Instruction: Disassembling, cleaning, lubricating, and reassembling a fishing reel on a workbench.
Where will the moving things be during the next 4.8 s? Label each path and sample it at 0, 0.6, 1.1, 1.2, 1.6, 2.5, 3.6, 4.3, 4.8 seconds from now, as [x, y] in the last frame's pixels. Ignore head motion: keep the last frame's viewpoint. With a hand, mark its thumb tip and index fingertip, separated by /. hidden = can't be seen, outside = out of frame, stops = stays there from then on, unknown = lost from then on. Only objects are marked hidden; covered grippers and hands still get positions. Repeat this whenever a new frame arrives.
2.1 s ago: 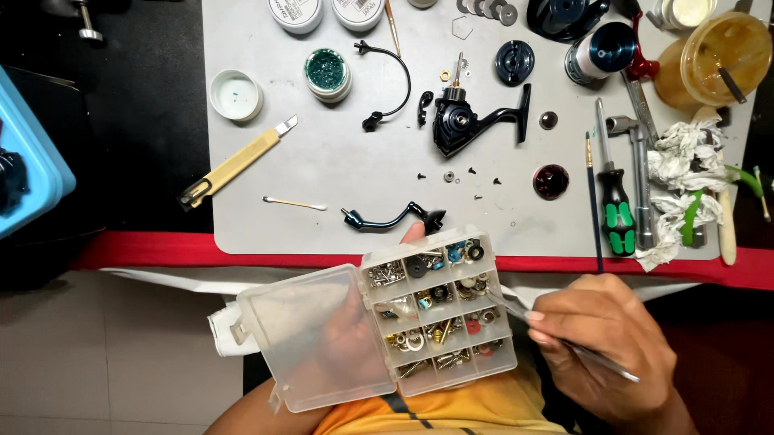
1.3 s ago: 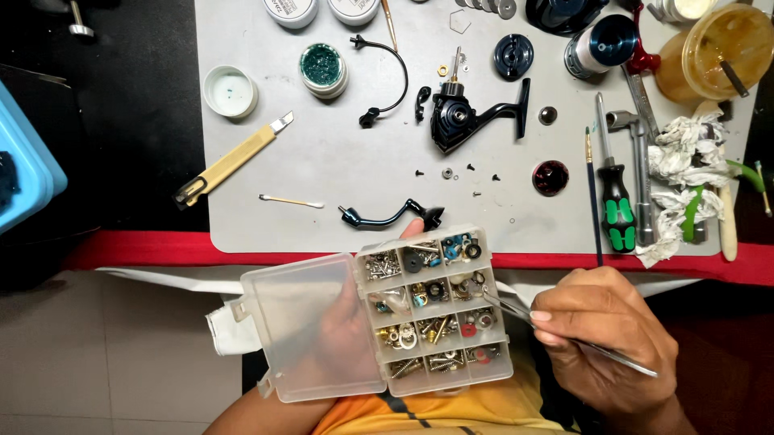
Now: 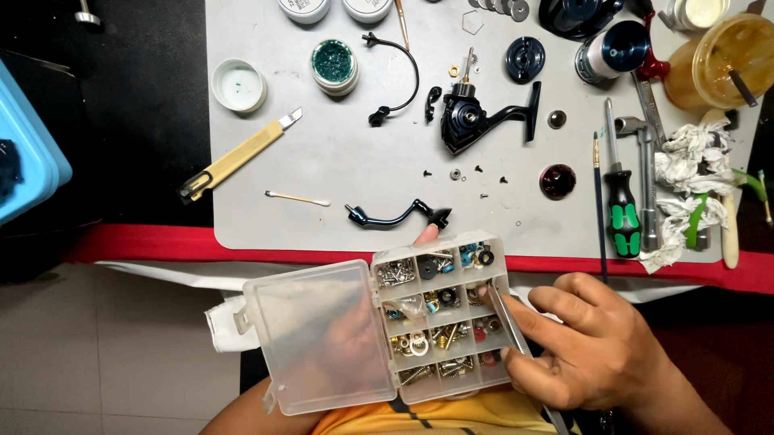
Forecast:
clear plastic parts box: [417, 323] [417, 323] [420, 324] [421, 323] [421, 323] [417, 321] [407, 308] [317, 297] [287, 253]
metal tweezers: [524, 350] [524, 352] [515, 349] [528, 351] [616, 263] [622, 239] [645, 245] [628, 249] [613, 250]
left hand: [376, 283]/[434, 238] [378, 279]/[434, 234] [381, 271]/[434, 235] [379, 271]/[436, 234] [383, 282]/[431, 232] [372, 277]/[426, 232] [330, 327]/[402, 219] [203, 269]/[337, 194] [224, 254]/[261, 206]
right hand: [500, 336]/[516, 357] [502, 334]/[513, 349] [513, 354]/[502, 350] [519, 358]/[516, 341] [639, 270]/[616, 278] [604, 297]/[630, 248] [569, 274]/[642, 246] [582, 269]/[628, 251] [574, 270]/[610, 251]

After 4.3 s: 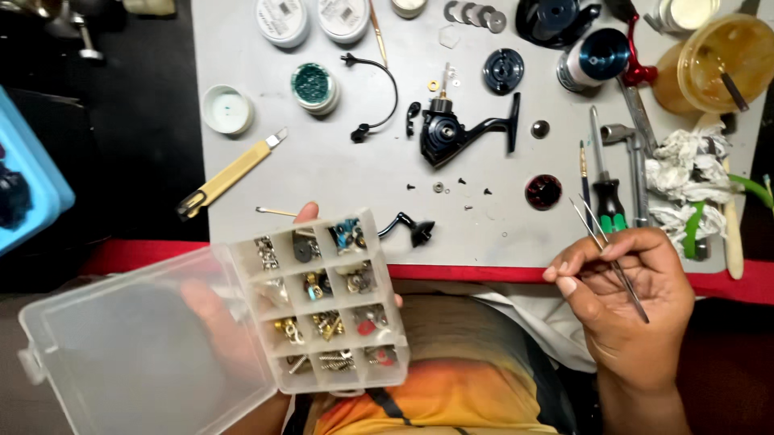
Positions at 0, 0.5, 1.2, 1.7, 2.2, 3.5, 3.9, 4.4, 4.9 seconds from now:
clear plastic parts box: [290, 309] [278, 263] [225, 254] [193, 215] [161, 177] stops
metal tweezers: [611, 259] [594, 260] [561, 253] [536, 250] [528, 245] [578, 254] [609, 273] [553, 259] [564, 264]
dark reel crank handle: [389, 226] [389, 226] [389, 226] [389, 226] [389, 226] [415, 269] [452, 280] [444, 250] [438, 246]
left hand: [182, 285]/[311, 211] [211, 267]/[250, 220] [173, 262]/[182, 231] [131, 231]/[121, 204] [167, 262]/[68, 237] [435, 285]/[440, 240] [480, 302]/[476, 269] [468, 265]/[479, 245] [435, 241]/[464, 247]
right hand: [565, 279]/[610, 261] [556, 280]/[592, 261] [525, 274]/[556, 255] [504, 267]/[528, 253] [496, 256]/[521, 245] [527, 274]/[575, 262] [558, 282]/[606, 280] [525, 249]/[537, 257] [579, 287]/[564, 270]

